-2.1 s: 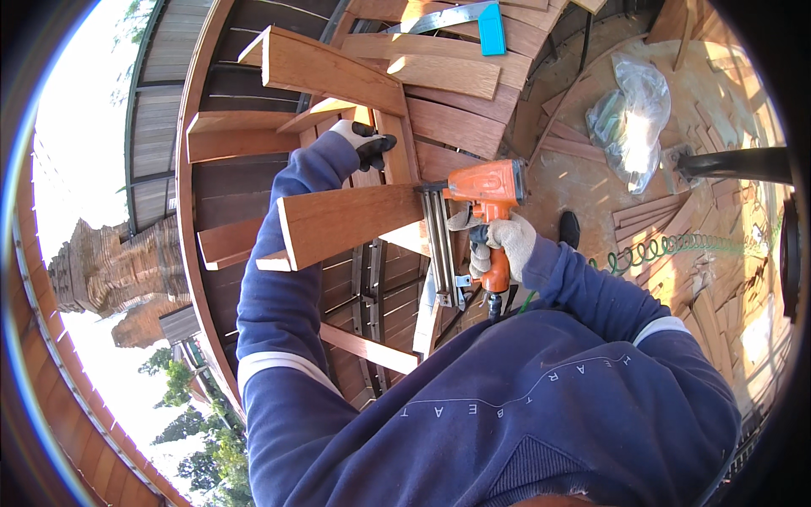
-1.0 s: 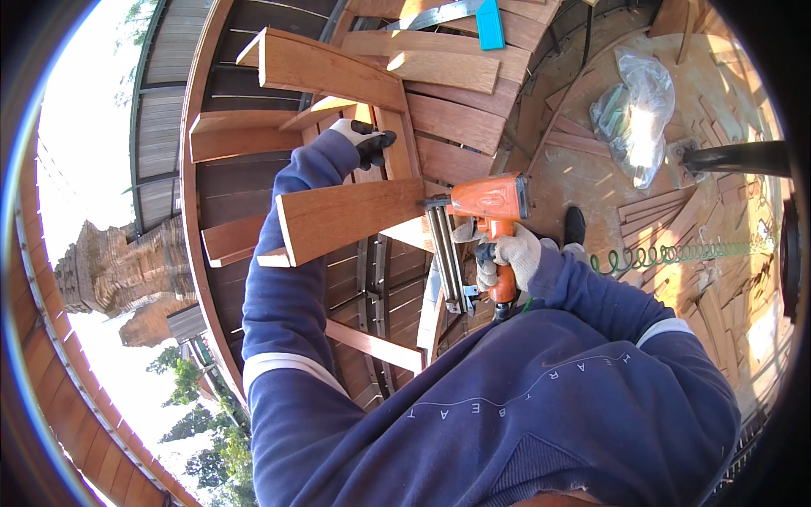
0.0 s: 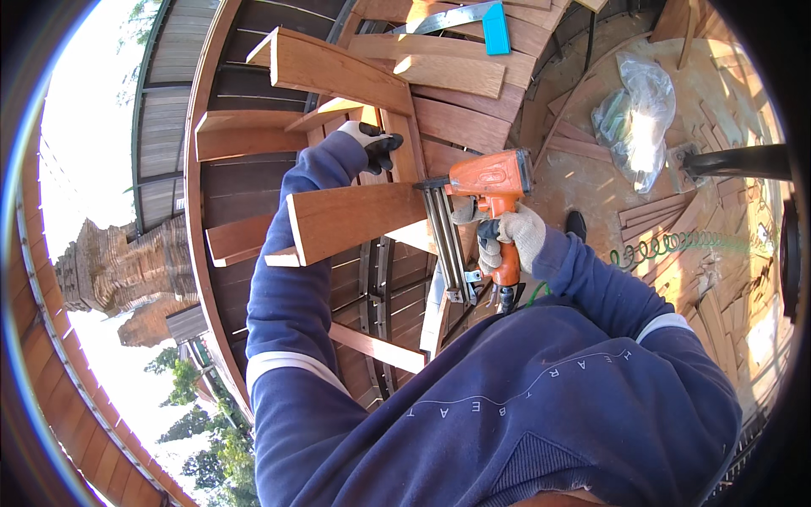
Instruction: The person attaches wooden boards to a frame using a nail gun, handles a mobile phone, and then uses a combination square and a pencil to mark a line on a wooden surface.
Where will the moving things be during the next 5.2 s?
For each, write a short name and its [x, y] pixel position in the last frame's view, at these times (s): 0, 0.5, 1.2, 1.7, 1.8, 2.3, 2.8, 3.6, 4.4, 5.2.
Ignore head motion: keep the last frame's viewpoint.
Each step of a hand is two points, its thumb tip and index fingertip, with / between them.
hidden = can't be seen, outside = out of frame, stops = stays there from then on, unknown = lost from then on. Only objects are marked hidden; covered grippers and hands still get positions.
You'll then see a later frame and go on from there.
wooden slatted stool: [361, 152] [357, 161] [363, 165] [360, 165] [357, 159] [353, 156] [347, 164] [352, 165] [333, 215] [308, 221]
orange nail gun: [492, 194] [494, 191] [596, 186] [641, 186] [643, 155] outside outside outside outside outside
left hand: [401, 138]/[388, 152] [401, 137]/[393, 151] [371, 187]/[370, 185] [371, 188]/[368, 185] [370, 189]/[363, 181] [367, 232]/[353, 228] [361, 272]/[341, 269] [208, 255]/[225, 223] [188, 313]/[210, 301] [256, 140]/[255, 158]
right hand: [500, 232]/[473, 222] [498, 224]/[476, 218] [648, 221]/[649, 216] [639, 209]/[646, 207] [641, 178]/[646, 174] outside outside outside [375, 132]/[329, 82] [416, 71]/[383, 46]

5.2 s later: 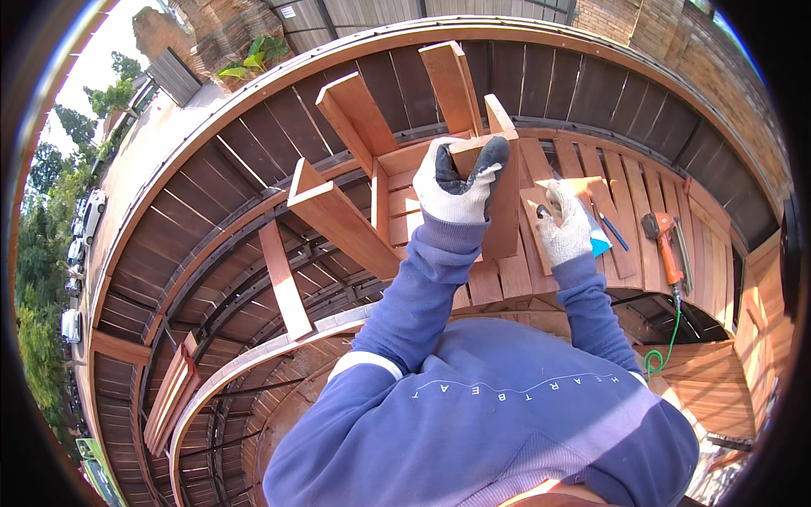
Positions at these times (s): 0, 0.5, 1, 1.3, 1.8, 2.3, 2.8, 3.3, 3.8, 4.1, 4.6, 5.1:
wooden slatted stool: [412, 190] [447, 193] stops
short wooden board: [540, 228] [549, 250] [557, 226] [580, 206] [519, 150] [486, 188] [471, 230] [478, 249] [476, 254] [474, 253] [470, 252] [466, 252]
left hand: [502, 150]/[478, 145] [540, 189]/[529, 183] [476, 287]/[476, 279] [429, 266]/[435, 231] [465, 165]/[464, 145] [450, 204]/[448, 191] [455, 237]/[450, 231] [466, 258]/[461, 249] [470, 273]/[458, 261] [460, 266]/[451, 257] [461, 262]/[447, 255] [448, 254]/[443, 252]
right hand: [541, 213]/[552, 182] [542, 282]/[563, 249] [557, 259]/[572, 238] [597, 246]/[599, 224] [607, 172]/[625, 121] [564, 288]/[574, 267] [549, 296]/[557, 275] [547, 303]/[555, 284] [548, 301]/[555, 283] [548, 300]/[555, 284] [569, 283]/[579, 266] [645, 293]/[662, 284]

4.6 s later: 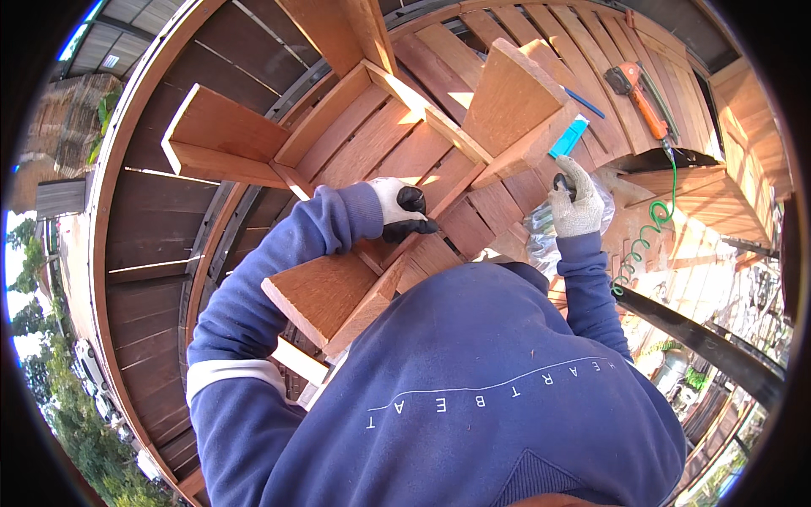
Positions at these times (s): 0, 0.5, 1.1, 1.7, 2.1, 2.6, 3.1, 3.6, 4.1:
orange nail gun: [636, 94] [636, 94] [624, 80] [700, 128] [625, 269] [579, 279] [557, 261] [533, 241] [517, 242]
short wooden board: [437, 213] [434, 215] [423, 209] [423, 209] [421, 207] [431, 209] [443, 227] stops
left hand: [432, 227]/[412, 224] [413, 225]/[404, 221] [310, 209]/[315, 204] [375, 186]/[373, 175] [403, 190]/[386, 175] [412, 188]/[396, 184] [431, 212]/[417, 205] [426, 213]/[427, 193] [424, 214]/[408, 206]
right hand: [560, 186]/[565, 163] [642, 164]/[657, 150] [632, 107]/[640, 85] [686, 149]/[697, 133] [600, 280]/[616, 261] [552, 299]/[590, 273] [538, 279]/[539, 263] [521, 253]/[507, 235] [501, 254]/[486, 238]

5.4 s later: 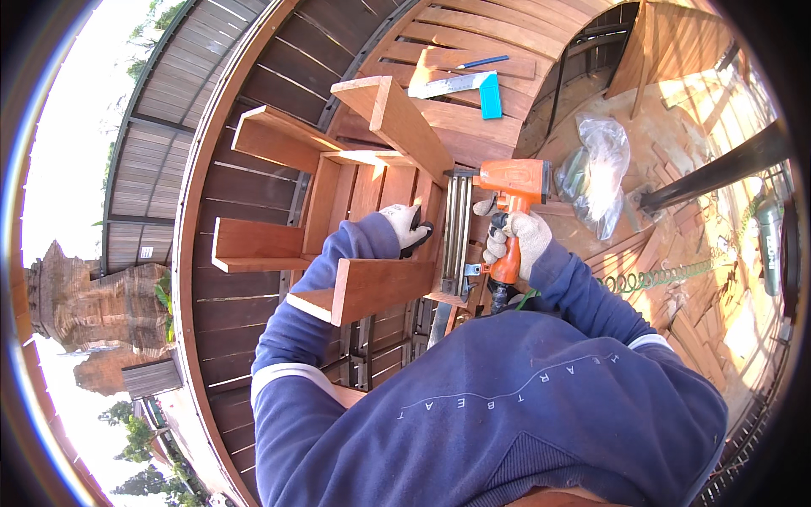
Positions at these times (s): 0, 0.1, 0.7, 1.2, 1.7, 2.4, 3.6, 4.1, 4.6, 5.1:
orange nail gun: [511, 199] [511, 199] [510, 198] [510, 200] [517, 192] [523, 191] [487, 296] [488, 295] [488, 305] [485, 309]
short wooden board: [430, 222] [430, 222] [430, 218] [433, 220] [440, 206] [434, 212] stops
left hand: [429, 230]/[413, 223] [429, 232]/[413, 223] [431, 231]/[415, 218] [438, 229]/[421, 214] [451, 228]/[438, 217] [447, 226]/[432, 212] [434, 223]/[407, 235] [437, 226]/[410, 239] [435, 224]/[407, 237] [434, 214]/[410, 232]
right hand: [508, 224]/[485, 209] [508, 226]/[486, 211] [508, 227]/[484, 210] [512, 223]/[491, 222] [514, 220]/[515, 231] [522, 222]/[525, 228] [512, 278]/[483, 259] [508, 279]/[487, 263] [507, 287]/[481, 274] [506, 291]/[483, 275]

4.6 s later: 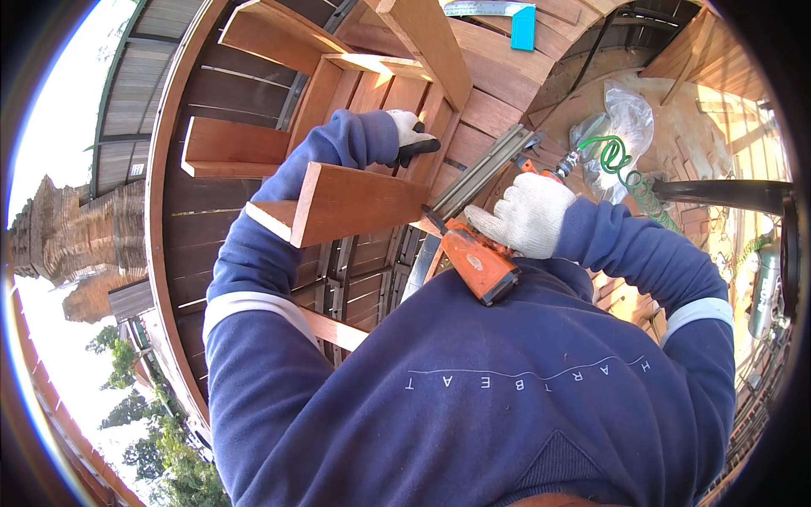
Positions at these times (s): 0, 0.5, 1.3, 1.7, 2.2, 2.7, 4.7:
wooden slatted stool: [364, 120] [365, 119] [367, 127] [377, 121] [384, 123] [386, 126] [280, 139]
orange nail gun: [484, 247] [479, 250] [552, 187] [507, 191] [498, 199] [524, 177] outside
left hand: [438, 146]/[404, 157] [439, 136]/[408, 152] [243, 101]/[301, 100] [351, 139]/[330, 149] [353, 137]/[327, 148] [353, 131]/[326, 137] [246, 166]/[247, 165]
right hand: [508, 232]/[481, 211] [506, 235]/[484, 213] [549, 229]/[542, 193] [517, 226]/[509, 222] [505, 233]/[499, 234] [534, 215]/[520, 212] outside

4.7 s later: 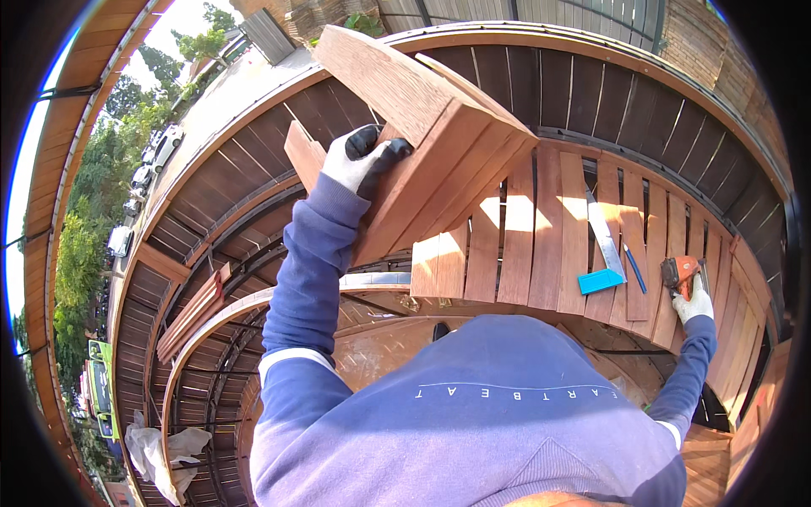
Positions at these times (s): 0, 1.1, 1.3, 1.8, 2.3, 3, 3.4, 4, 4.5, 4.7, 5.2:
wooden slatted stool: [424, 152] [495, 154] [479, 155] [500, 154] [508, 156] [502, 152] [509, 157] [499, 154] stops
try square with blue handle: [603, 262] [603, 262] [603, 262] [603, 262] [603, 262] [603, 262] [603, 262] [597, 254] [581, 316] [619, 278] [633, 195]
left hand: [396, 146]/[399, 142] [404, 120]/[415, 116] [375, 113]/[384, 118] [469, 113]/[479, 83] [492, 118]/[504, 88] [500, 119]/[501, 91] [499, 114]/[500, 93] [441, 137]/[444, 110] [577, 335]/[597, 278] [574, 286]/[588, 263] [558, 154]/[556, 127]
right hand: [679, 300]/[699, 273] [585, 116]/[570, 113] [589, 152]/[567, 144] [534, 253]/[566, 231] [533, 255]/[568, 227] [574, 237]/[595, 192] [633, 282]/[643, 254] [616, 262]/[606, 245] [629, 323]/[606, 289] [637, 301]/[647, 241] [650, 229]/[640, 176]

